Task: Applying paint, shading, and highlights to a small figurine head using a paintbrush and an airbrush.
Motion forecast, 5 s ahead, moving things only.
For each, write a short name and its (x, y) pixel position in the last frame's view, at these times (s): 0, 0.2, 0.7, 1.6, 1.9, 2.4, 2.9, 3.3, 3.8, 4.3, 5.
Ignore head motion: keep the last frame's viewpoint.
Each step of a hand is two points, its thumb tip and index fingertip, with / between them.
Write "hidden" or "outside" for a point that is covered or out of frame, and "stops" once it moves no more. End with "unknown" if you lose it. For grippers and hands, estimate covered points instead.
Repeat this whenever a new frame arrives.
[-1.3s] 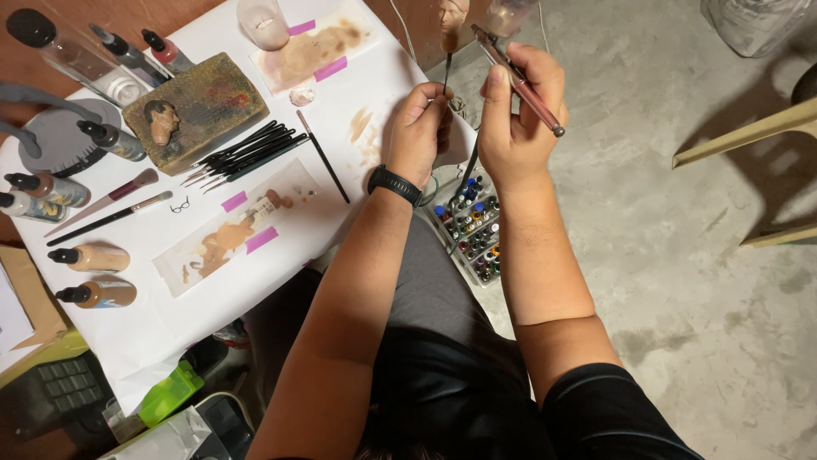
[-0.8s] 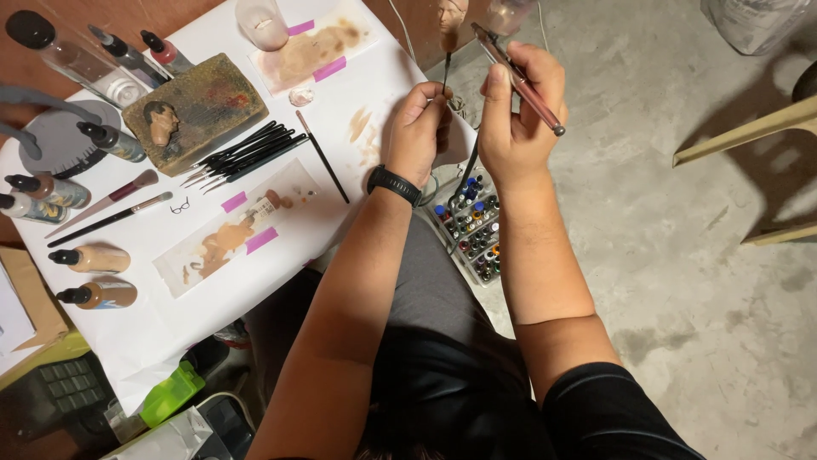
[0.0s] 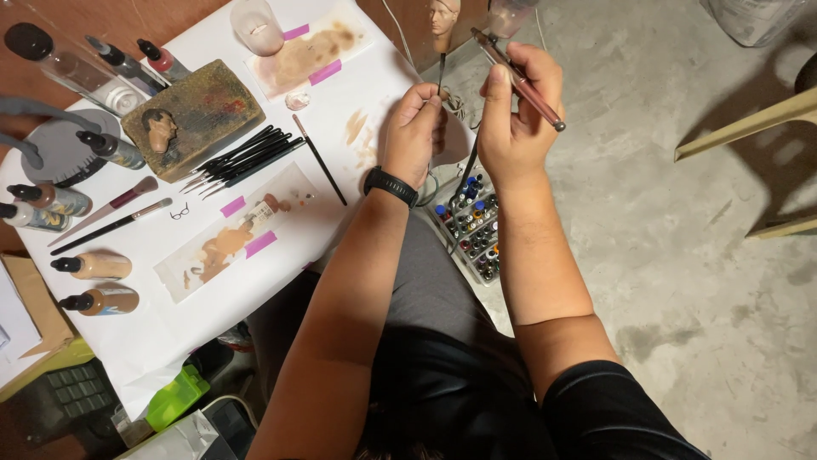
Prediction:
small figurine head on a stick: (443, 22) (447, 21) (456, 19) (459, 22) (463, 20) (469, 21) stops
red-handled airbrush: (518, 80) (524, 89) (523, 82) (526, 80) (534, 79) (543, 74) (537, 76) (537, 76) (530, 81) (526, 85) (517, 88)
right hand: (502, 72)/(513, 54) (507, 77)/(520, 49) (505, 71)/(516, 52) (511, 70)/(522, 51) (516, 65)/(531, 41) (524, 62)/(536, 43) (519, 64)/(530, 47) (520, 66)/(531, 46) (513, 69)/(523, 51) (508, 73)/(521, 56) (501, 77)/(512, 59)

